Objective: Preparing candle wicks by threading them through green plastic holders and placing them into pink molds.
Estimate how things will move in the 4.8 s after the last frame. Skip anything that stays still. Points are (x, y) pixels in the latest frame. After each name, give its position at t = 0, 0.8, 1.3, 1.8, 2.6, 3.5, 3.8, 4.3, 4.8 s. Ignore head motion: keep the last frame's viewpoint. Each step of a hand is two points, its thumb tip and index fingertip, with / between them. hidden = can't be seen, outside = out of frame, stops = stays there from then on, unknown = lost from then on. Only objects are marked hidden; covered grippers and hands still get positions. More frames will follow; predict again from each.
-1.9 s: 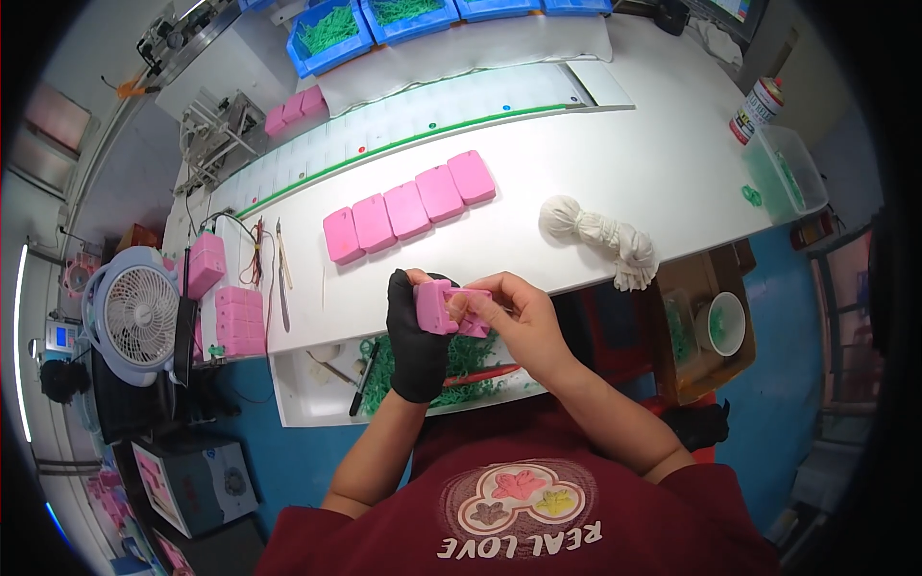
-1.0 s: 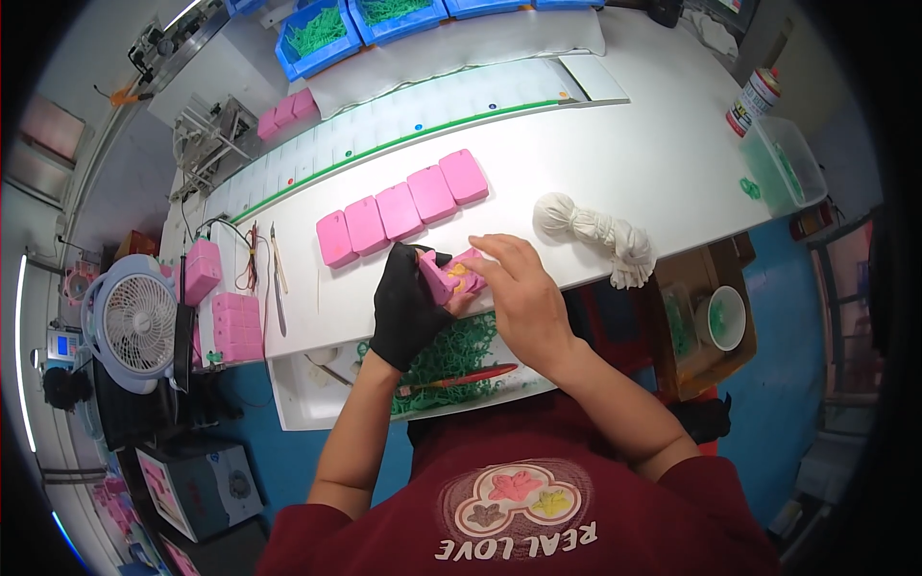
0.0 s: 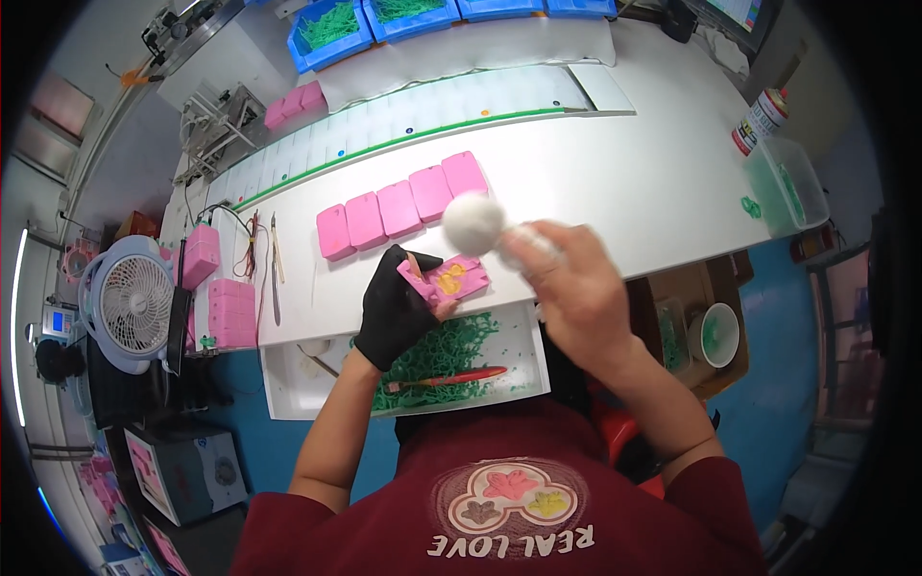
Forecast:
pink silicone mold: (445, 281) (458, 266) (454, 273) (459, 287) (468, 99) (391, 104) stops
pink silicone mold: (464, 173) (464, 173) (464, 173) (464, 173) (464, 173) (448, 252) (451, 296) (466, 281) (477, 280)
white cloth powder pouch: (507, 238) (599, 246) stops
left hand: (454, 304)/(426, 270) (468, 262)/(441, 230) (435, 267)/(458, 254) (471, 301)/(427, 244) (481, 123)/(460, 84) (465, 269)/(448, 210) (458, 328)/(444, 250) (472, 309)/(454, 280) (470, 297)/(468, 281)
right hand: (538, 273)/(513, 235) (501, 267)/(515, 229) (458, 289)/(460, 253) (460, 268)/(466, 258) (519, 265)/(513, 253) (514, 270)/(507, 266) (472, 280)/(452, 290) (480, 290)/(465, 278) (482, 293)/(470, 276)

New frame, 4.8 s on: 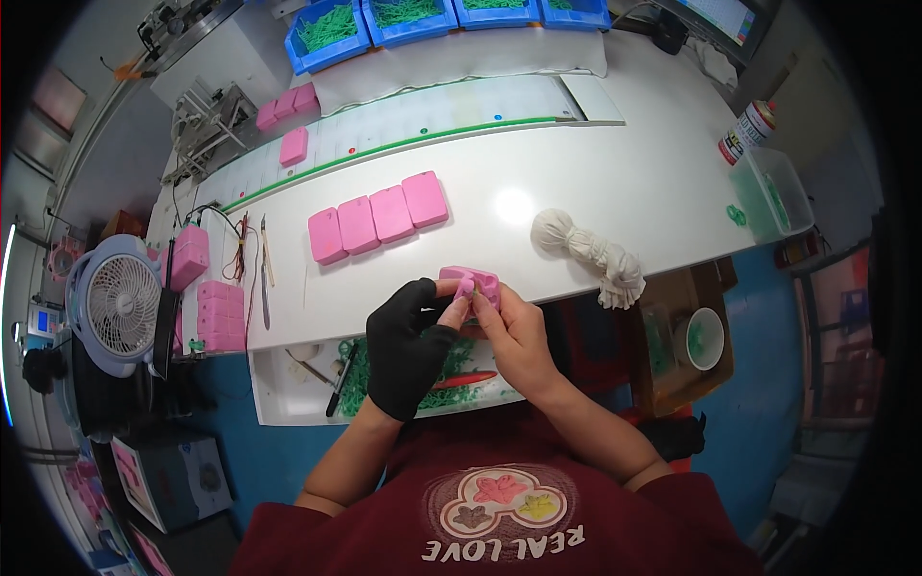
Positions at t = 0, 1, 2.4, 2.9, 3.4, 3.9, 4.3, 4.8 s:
pink silicone mold: (471, 285) (441, 319) (435, 348) (409, 317) (415, 321) (394, 285) stops
green clover-shaped molded piece: hidden (448, 313) (447, 338) (440, 323) (440, 318) (419, 275) (432, 286) (429, 285)
left hand: (464, 301)/(462, 286) (470, 343)/(428, 297) (464, 373)/(418, 317) (356, 321)/(435, 294) (401, 352)/(437, 298) (368, 302)/(405, 251) (359, 300)/(414, 253) (374, 294)/(410, 248)
right hand: (475, 298)/(462, 281) (474, 312)/(461, 313) (458, 323)/(455, 328) (466, 303)/(461, 302) (461, 304)/(470, 289) (433, 311)/(448, 293) (445, 274)/(452, 284) (445, 292)/(455, 303)

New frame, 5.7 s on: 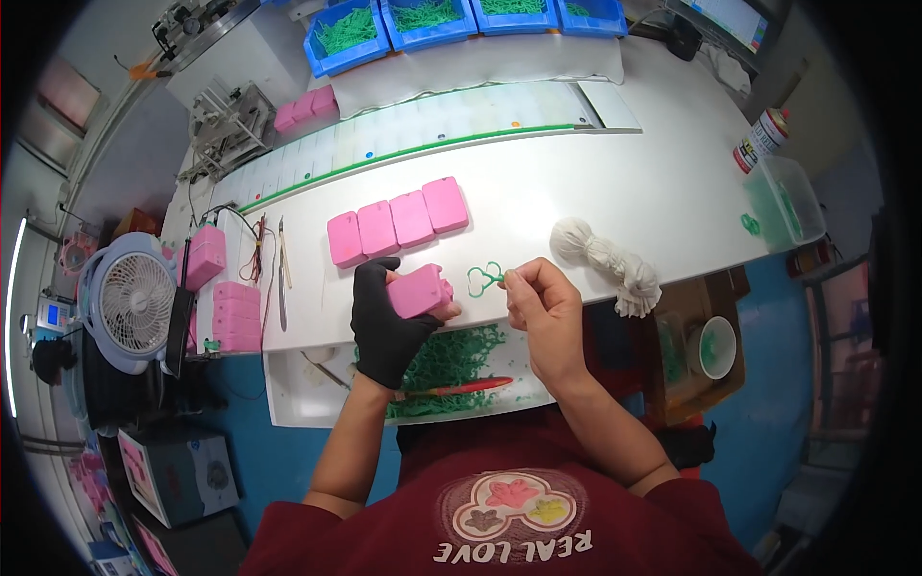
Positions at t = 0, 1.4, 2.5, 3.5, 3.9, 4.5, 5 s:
pink silicone mold: (418, 291) (439, 298) (438, 297) (431, 303) (433, 297) (426, 305) (453, 287)
white cloth powder pouch: (608, 261) (608, 261) (608, 261) (608, 261) (577, 261) (475, 303) (569, 260)
green clover-shaped molded piece: (486, 279) (477, 295) (465, 302) hidden hidden hidden hidden
left hand: (452, 307)/(401, 277) (475, 316)/(464, 308) (464, 317)/(453, 299) (436, 331)/(414, 267) (442, 322)/(412, 286) (449, 325)/(414, 292) (481, 318)/(442, 272)
right hand: (506, 276)/(504, 291) (499, 291)/(493, 303) (484, 310)/(481, 313) (538, 293)/(544, 284) (584, 274)/(582, 241) (497, 322)/(476, 299) (498, 278)/(504, 258)

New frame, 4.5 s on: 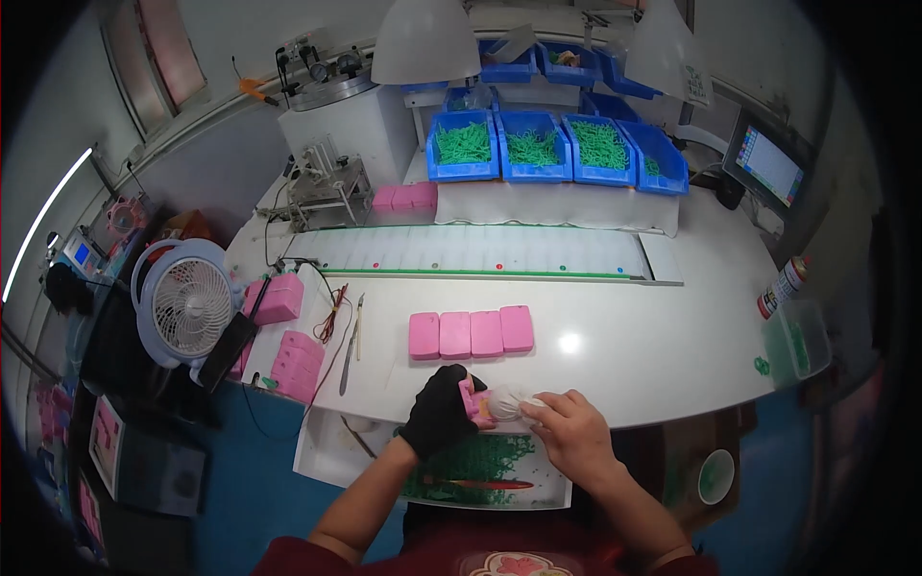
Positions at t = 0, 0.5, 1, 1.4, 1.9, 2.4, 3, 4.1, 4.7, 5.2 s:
pink silicone mold: (477, 403) (507, 393) (512, 403) (509, 402) (511, 398) (509, 412) (511, 403) stops
white cloth powder pouch: (524, 409) (606, 386) stops
left hand: (492, 424)/(470, 390) (526, 422)/(498, 378) (493, 393)/(504, 386) (509, 410)/(506, 395) (509, 411)/(506, 391) (507, 425)/(506, 404) (454, 221)/(423, 195) (511, 235)/(505, 212) (504, 220)/(492, 202) (528, 226)/(519, 206)
right hand: (538, 428)/(527, 406) (552, 392)/(558, 377) (511, 413)/(521, 394) (518, 414)/(524, 394) (531, 409)/(547, 381) (525, 413)/(522, 398) (552, 352)/(550, 331) (457, 204)/(470, 194) (503, 200)/(498, 184) (520, 195)/(499, 184)

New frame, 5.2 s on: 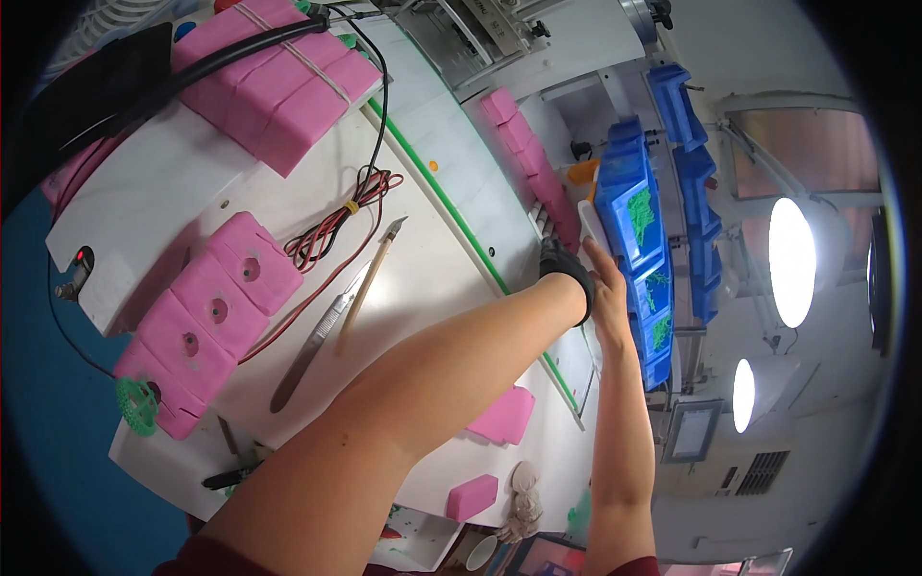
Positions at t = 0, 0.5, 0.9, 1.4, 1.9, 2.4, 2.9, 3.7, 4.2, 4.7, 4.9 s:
left hand: (559, 296)/(563, 265) (566, 293)/(575, 252) (568, 292)/(575, 253) (553, 276)/(560, 245) (552, 271)/(560, 237) (551, 264)/(561, 228) (560, 240)/(560, 215) (516, 184)/(528, 162) (505, 177)/(527, 159) (514, 195)/(530, 162) (519, 188)/(517, 174)
right hand: (590, 275)/(584, 241) (595, 276)/(587, 245) (595, 277)/(587, 249) (591, 281)/(586, 250) (592, 282)/(587, 251) (593, 281)/(588, 252) (590, 282)/(587, 253) (582, 304)/(581, 281) (586, 363)/(589, 341) (581, 393)/(587, 373) (579, 406)/(586, 386)

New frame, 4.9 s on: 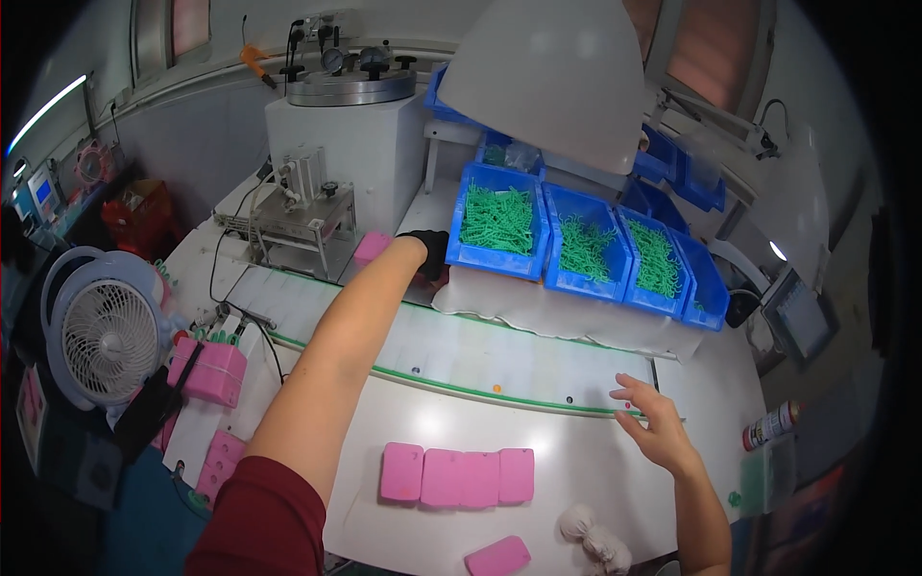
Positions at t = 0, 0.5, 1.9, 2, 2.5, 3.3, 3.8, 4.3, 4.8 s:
pink silicone mold: hidden hidden outside outside (540, 575) (553, 570) (554, 572) outside outside
left hand: (432, 291)/(446, 270) (432, 277)/(451, 236) outside outside outside/(529, 573) outside/(544, 561) outside/(540, 561) outside/(546, 564) outside
right hand: (618, 419)/(616, 395) (644, 435)/(643, 416) outside/(495, 574) outside/(501, 573) outside/(533, 563) outside/(545, 558) outside/(556, 561) outside/(540, 558) outside/(537, 571)

